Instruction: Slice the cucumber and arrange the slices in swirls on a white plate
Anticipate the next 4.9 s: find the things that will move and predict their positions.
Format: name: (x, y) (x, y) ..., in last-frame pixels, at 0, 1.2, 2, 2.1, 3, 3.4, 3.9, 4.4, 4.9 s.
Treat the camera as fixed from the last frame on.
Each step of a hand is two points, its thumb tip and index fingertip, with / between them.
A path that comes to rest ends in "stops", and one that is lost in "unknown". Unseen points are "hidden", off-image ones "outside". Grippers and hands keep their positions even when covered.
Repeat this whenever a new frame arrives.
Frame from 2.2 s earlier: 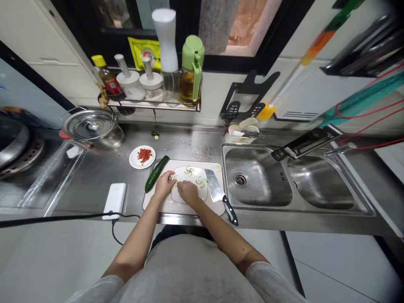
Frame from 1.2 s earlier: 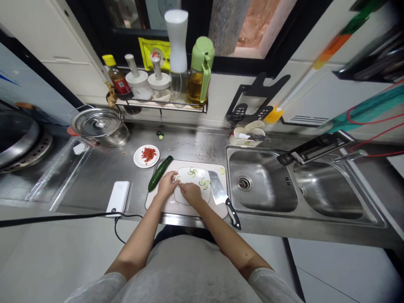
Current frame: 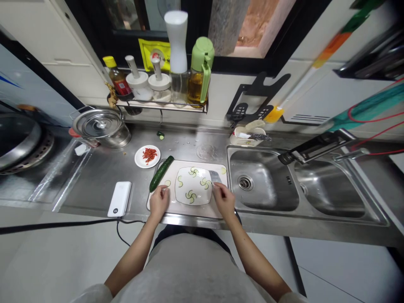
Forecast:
thin cucumber slices: (167, 183) (169, 184) (171, 186) (171, 186) (180, 191) (181, 191) (182, 192) (183, 191) (180, 184)
left hand: (167, 189)/(167, 187) (169, 186)/(169, 184) (168, 183)/(169, 185) (170, 185)/(171, 186) (178, 189)/(178, 191) (180, 186)/(182, 198) (183, 190)/(179, 193) (182, 188)/(178, 190) (182, 186)/(177, 182)
right hand: (216, 188)/(214, 185) (224, 201)/(222, 199) (198, 196)/(196, 194) (192, 193)/(190, 188) (185, 189)/(186, 191) (185, 192)/(183, 193) (187, 193)/(183, 192) (186, 188)/(186, 192) (184, 184)/(185, 186)

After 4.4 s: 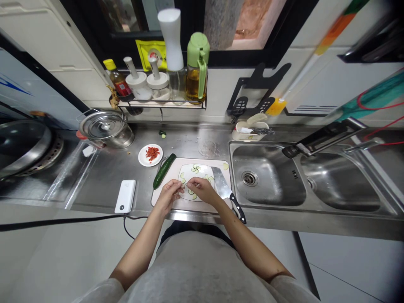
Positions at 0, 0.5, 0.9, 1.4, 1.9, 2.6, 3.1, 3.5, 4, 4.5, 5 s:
thin cucumber slices: (184, 186) (183, 180) stops
left hand: (183, 183)/(180, 186) (184, 182)/(179, 178) (182, 179)/(180, 181) (182, 178)/(181, 175) stops
right hand: (188, 184)/(188, 187) (186, 180)/(187, 182) (186, 176)/(186, 178) (187, 174)/(187, 176) (188, 174)/(188, 175) (183, 173)/(187, 172) (187, 175)/(190, 175) (187, 176)/(189, 175) (186, 179)/(189, 178) (185, 172)/(188, 173) (185, 172)/(188, 172)

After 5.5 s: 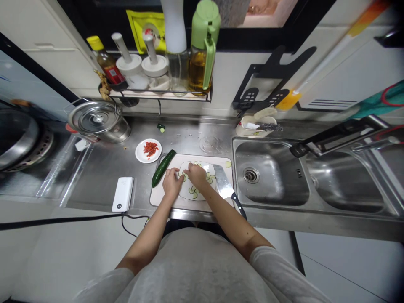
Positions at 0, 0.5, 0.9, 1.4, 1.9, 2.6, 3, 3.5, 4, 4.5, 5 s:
left hand: (182, 175)/(178, 171) (180, 175)/(177, 172) (180, 174)/(177, 172) (179, 174)/(177, 172) (169, 180)/(167, 178) (167, 191)/(167, 189) (149, 180)/(148, 179) (131, 166)/(128, 165) (133, 154)/(131, 152) (151, 149)/(150, 147) (150, 147)/(150, 146)
right hand: (186, 170)/(189, 170) (187, 173)/(192, 172) (187, 173)/(192, 171) (188, 177)/(191, 173) (221, 173)/(222, 175) (255, 194)/(253, 195) (253, 191)/(252, 193) (254, 190)/(253, 191) (253, 189)/(254, 191) (254, 191)/(253, 193) (249, 190)/(249, 192)

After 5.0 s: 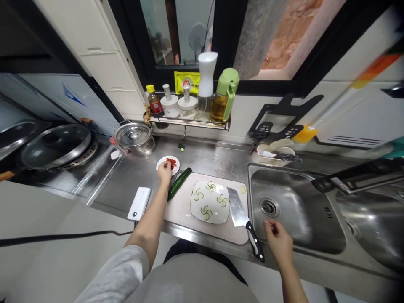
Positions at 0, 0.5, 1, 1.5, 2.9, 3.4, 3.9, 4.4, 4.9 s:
red chili piece: (169, 164) (209, 185) (200, 187) (211, 187) stops
left hand: (169, 163)/(170, 162) (208, 185)/(208, 185) (200, 187)/(200, 186) (208, 187)/(210, 187) (209, 188)/(210, 188) (207, 188)/(209, 187) (208, 188)/(210, 187) (190, 175)/(189, 173) (163, 170)/(162, 169)
right hand: (265, 219)/(265, 223) (261, 219)/(259, 222) (265, 224)/(263, 228) (261, 221)/(259, 224) (214, 187)/(212, 187) (213, 187)/(211, 187) (214, 187)/(212, 187) (221, 187)/(219, 187) (226, 188)/(224, 190)

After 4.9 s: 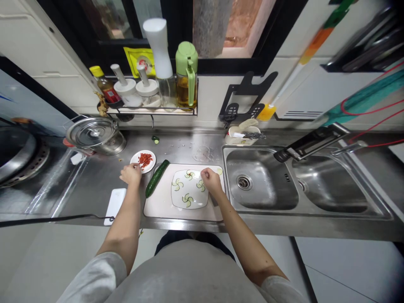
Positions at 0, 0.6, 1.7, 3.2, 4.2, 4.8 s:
red chili piece: hidden (140, 164) (194, 201) (202, 184) stops
left hand: (138, 166)/(138, 165) (139, 165)/(139, 164) (194, 203)/(195, 202) (181, 204)/(184, 204) (180, 205)/(183, 205) (142, 173)/(142, 174)
right hand: (203, 173)/(201, 175) (206, 175)/(205, 177) (196, 203)/(195, 204) (203, 184)/(202, 185) (204, 184)/(203, 185) (220, 187)/(221, 189)

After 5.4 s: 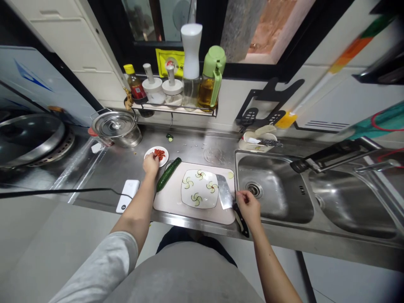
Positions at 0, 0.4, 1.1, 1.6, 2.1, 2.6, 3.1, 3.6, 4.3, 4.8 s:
red chili piece: hidden (155, 155) (185, 178) (200, 208) (201, 214) (200, 196) (189, 182) stops
left hand: (157, 157)/(156, 155) (157, 156)/(157, 156) (185, 178)/(184, 178) (202, 209)/(199, 209) (202, 215)/(201, 216) (197, 216)/(194, 217) (190, 214)/(188, 215) (189, 212)/(187, 215) stops
right hand: (237, 193)/(237, 194) (239, 194)/(239, 197) (224, 192)/(223, 193) (202, 209)/(202, 210) (202, 214)/(202, 215) (200, 195)/(200, 198) (190, 182)/(189, 183) (190, 181)/(189, 183) (189, 181)/(189, 182) (190, 180)/(191, 180)

